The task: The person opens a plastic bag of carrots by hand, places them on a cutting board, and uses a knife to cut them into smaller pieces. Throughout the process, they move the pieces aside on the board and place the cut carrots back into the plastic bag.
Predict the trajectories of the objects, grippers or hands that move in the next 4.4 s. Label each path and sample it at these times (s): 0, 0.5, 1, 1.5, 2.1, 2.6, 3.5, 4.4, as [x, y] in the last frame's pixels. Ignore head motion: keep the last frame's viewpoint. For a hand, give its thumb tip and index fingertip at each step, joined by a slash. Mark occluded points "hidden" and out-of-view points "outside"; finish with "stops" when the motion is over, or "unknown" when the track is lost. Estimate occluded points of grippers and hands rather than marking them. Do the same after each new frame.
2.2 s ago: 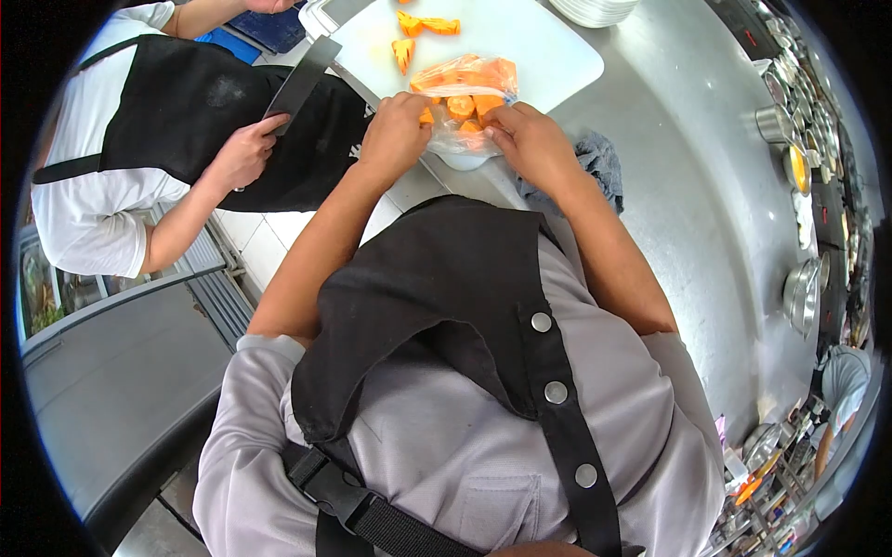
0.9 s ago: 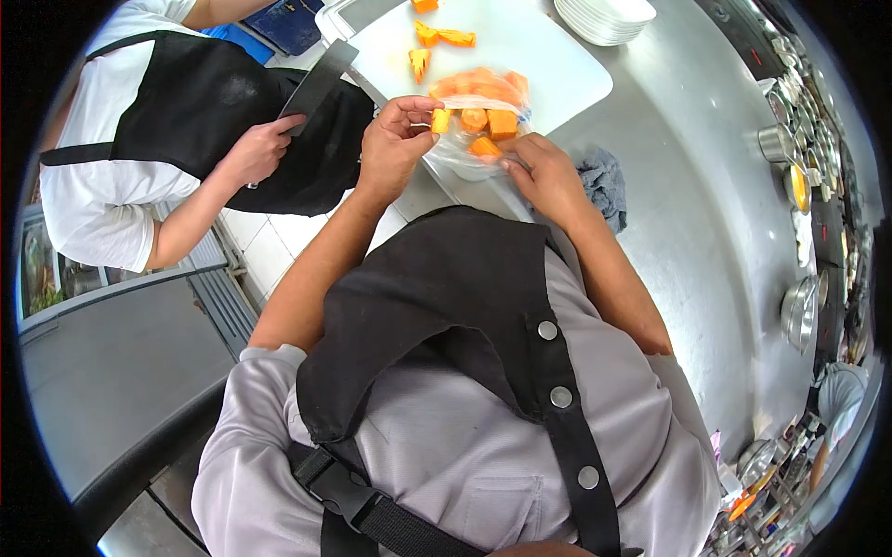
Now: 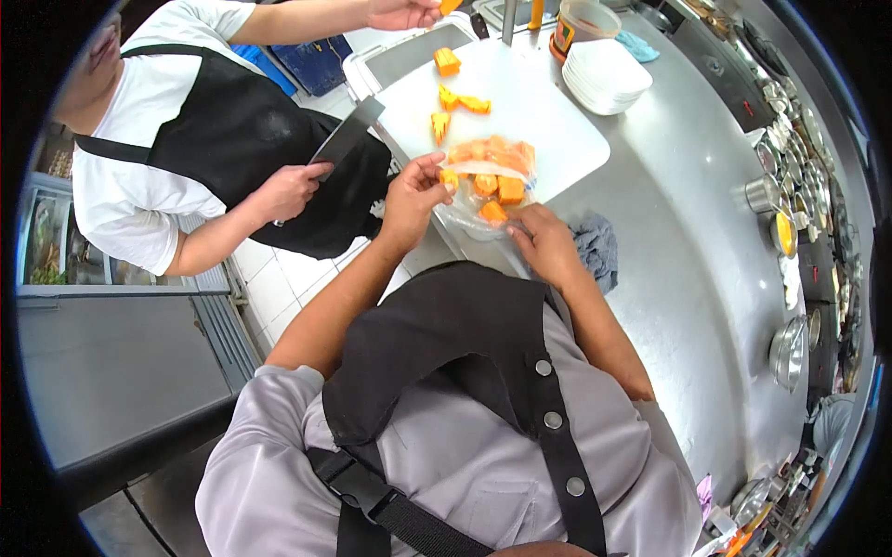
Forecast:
clear plastic bag of carrots: [491, 181] [490, 181] [479, 185] [482, 183] [495, 176] [488, 175] [494, 201] [487, 184]
small carrot cube: [449, 178] [451, 177] [408, 118] stops
thick carrot chunk: hidden hidden hidden hidden hidden hidden [500, 174] [367, 99]
left hand: [450, 187]/[445, 160] [451, 182]/[447, 169] [418, 151]/[413, 137] [431, 133]/[427, 123] [460, 165]/[470, 137] [461, 163]/[457, 136] [484, 184]/[485, 164] [365, 107]/[358, 92]
right hand: [513, 230]/[513, 217] [513, 233]/[512, 217] [511, 234]/[510, 218] [510, 232]/[510, 219] [513, 217]/[518, 200] [506, 204]/[508, 192] [507, 181]/[513, 164] [507, 205]/[511, 200]

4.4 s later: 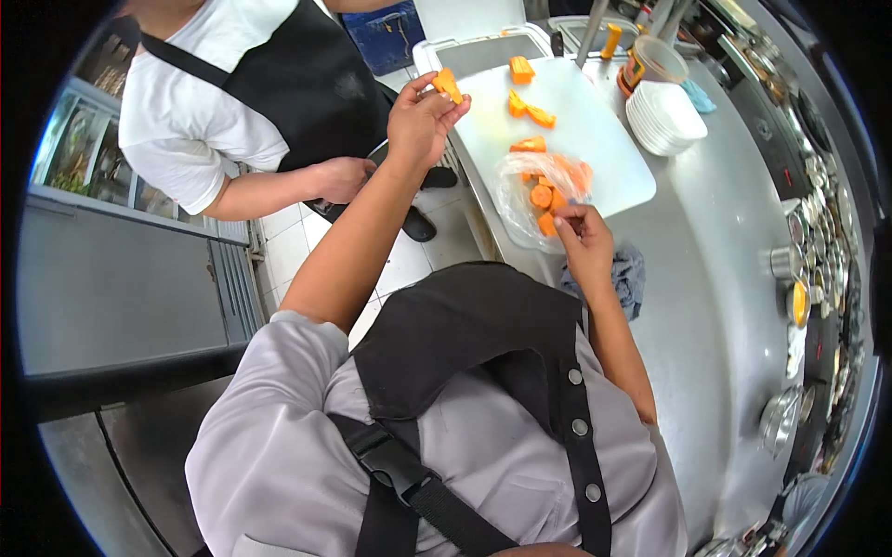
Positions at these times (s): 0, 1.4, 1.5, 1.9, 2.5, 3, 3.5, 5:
thick carrot chunk: [447, 86] [428, 12] [430, 10] [432, 10] [538, 192] hidden hidden hidden
tapered carrot wedge: [528, 145] [528, 145] [528, 145] [528, 145] [528, 145] [528, 145] [530, 142] [486, 124]
left hand: [445, 94]/[439, 78] [409, 13]/[430, 8] [411, 11]/[432, 7] [420, 11]/[440, 6] [525, 197]/[529, 182] [528, 168]/[534, 154] [527, 151]/[531, 126] [482, 134]/[474, 124]
right hand: [557, 219]/[561, 215] [557, 225]/[561, 220] [558, 226]/[562, 221] [557, 226]/[562, 222] [564, 234]/[573, 215] [580, 215]/[578, 201] [571, 249]/[572, 235] [566, 248]/[567, 235]

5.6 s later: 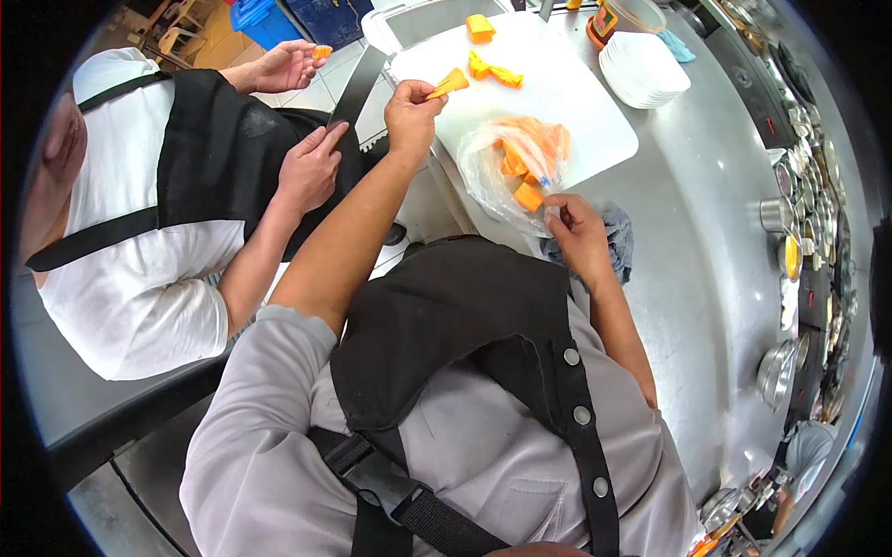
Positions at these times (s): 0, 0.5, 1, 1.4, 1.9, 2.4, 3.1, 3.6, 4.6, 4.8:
clear plastic bag of carrots: [514, 167] [513, 171] [514, 172] [522, 173] [527, 172] [525, 171] [531, 153] stops
tapered carrot wedge: [449, 84] [449, 86] [464, 97] [505, 139] [505, 152] [502, 155] [529, 187] [529, 188] [520, 189] [520, 189]
left hand: [444, 98]/[433, 90] [447, 99]/[432, 94] [456, 113]/[442, 102] [490, 151]/[480, 141] [493, 159]/[486, 159] [476, 156]/[479, 168] [503, 179]/[515, 182] [516, 209]/[521, 163] [517, 218]/[524, 167] [518, 218]/[524, 167]
right hand: [548, 219]/[548, 206] [546, 217]/[546, 203] [548, 210]/[548, 197] [561, 189]/[558, 174] [565, 187]/[564, 173] [569, 187]/[567, 170] [518, 193]/[536, 163] [527, 195]/[541, 168] [532, 195]/[535, 174] [534, 192]/[536, 173]

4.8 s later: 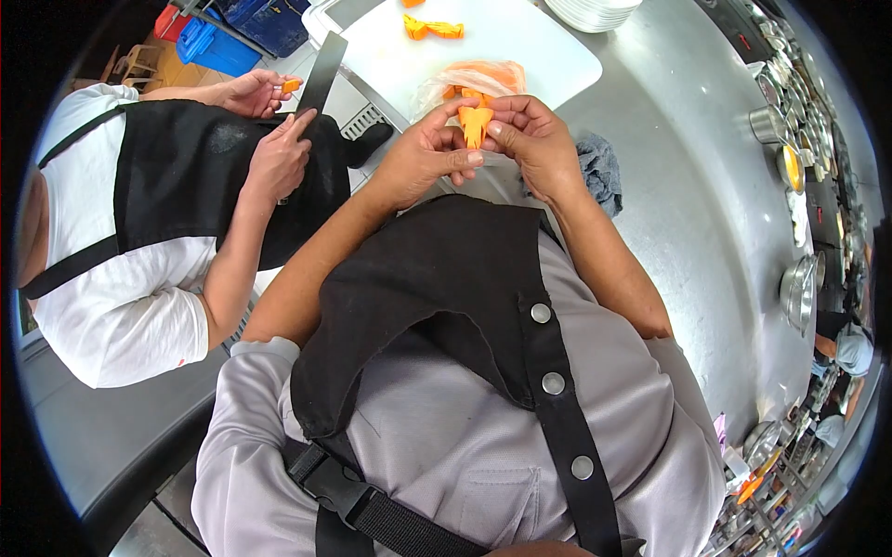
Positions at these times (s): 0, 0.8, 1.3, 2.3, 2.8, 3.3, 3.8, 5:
clear plastic bag of carrots: [474, 84] [485, 101] [508, 85] [546, 76] stops
tapered carrot wedge: [474, 124] [454, 99] [492, 84] [525, 69] [512, 76] [534, 110] [506, 208] [479, 198]
left hand: [478, 155]/[476, 103] [463, 132]/[448, 76] [490, 98]/[486, 51] [471, 173]/[468, 163] [461, 211]/[460, 197] [466, 207]/[466, 195] [497, 202]/[497, 190] [475, 192]/[479, 173]
right hand: [490, 124]/[489, 106] [508, 122]/[521, 98] [534, 88]/[536, 84] [574, 126]/[577, 116] [514, 79]/[519, 67] [528, 121]/[555, 111] [506, 216]/[527, 196] [489, 210]/[494, 180]

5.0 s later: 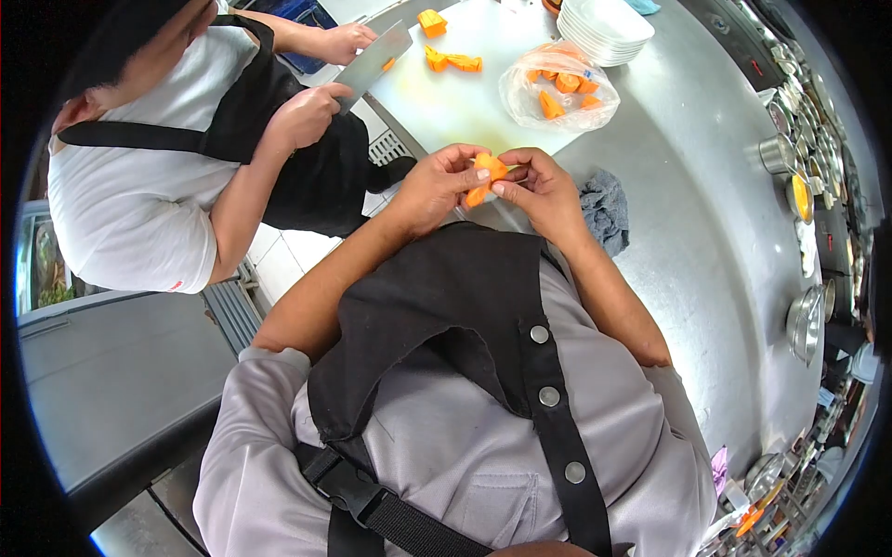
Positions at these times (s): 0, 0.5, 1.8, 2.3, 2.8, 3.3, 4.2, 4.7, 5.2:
steel cleaver: [372, 64] [372, 64] [383, 120] [480, 72] [533, 101] [580, 152] [530, 184] [529, 182] [492, 151]
tapered carrot wedge: [485, 175] [489, 162] hidden hidden [465, 139] [456, 154] [447, 138] stops
left hand: [482, 168]/[488, 156] [489, 178]/[491, 148] [356, 139]/[348, 132] [460, 88]/[443, 87] [458, 120]/[468, 106] [455, 160]/[453, 130] [448, 139]/[448, 123] [439, 132]/[436, 117] [447, 147]/[440, 132]
right hand: [493, 187]/[501, 161] [489, 181]/[495, 158] [503, 184]/[502, 171] [484, 178]/[488, 161] [523, 183]/[530, 180] [583, 228]/[582, 223] [552, 247]/[551, 243] [551, 248]/[549, 241] [532, 210]/[545, 201]

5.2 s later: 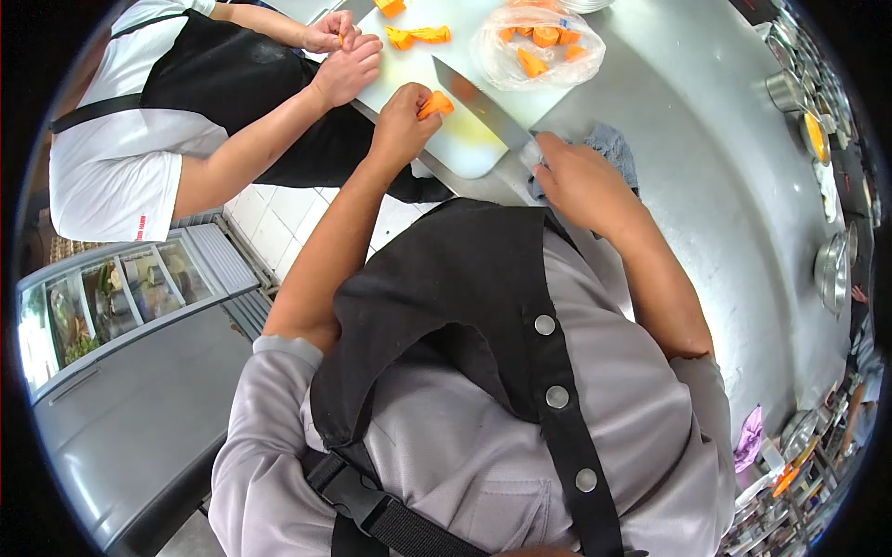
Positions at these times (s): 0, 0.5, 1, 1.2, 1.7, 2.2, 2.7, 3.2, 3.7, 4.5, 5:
steel cleaver: [485, 110] [466, 106] [491, 108] [512, 108] [518, 127] [512, 126] [469, 114] [465, 113] [544, 101] [511, 174] [432, 160]
tapered carrot wedge: [436, 104] [437, 103] [435, 105] [438, 102] [429, 116] [427, 112] [440, 114] [441, 113] [429, 106] [427, 101] [419, 100]
left hand: [436, 114]/[425, 100] [439, 110]/[427, 95] [433, 113]/[423, 97] [435, 111]/[422, 94] [437, 130]/[428, 109] [429, 128]/[421, 110] [437, 121]/[431, 108] [437, 121]/[432, 109] [427, 110]/[421, 88] [424, 114]/[431, 90] [418, 112]/[419, 90]
right hand: [539, 168]/[552, 157] [538, 177]/[545, 164] [540, 160]/[550, 151] [557, 178]/[570, 173] [559, 191]/[574, 184] [556, 191]/[570, 184] [538, 192]/[552, 181] [526, 184]/[536, 172] [577, 176]/[575, 162] [513, 240]/[510, 233] [426, 234]/[429, 234]

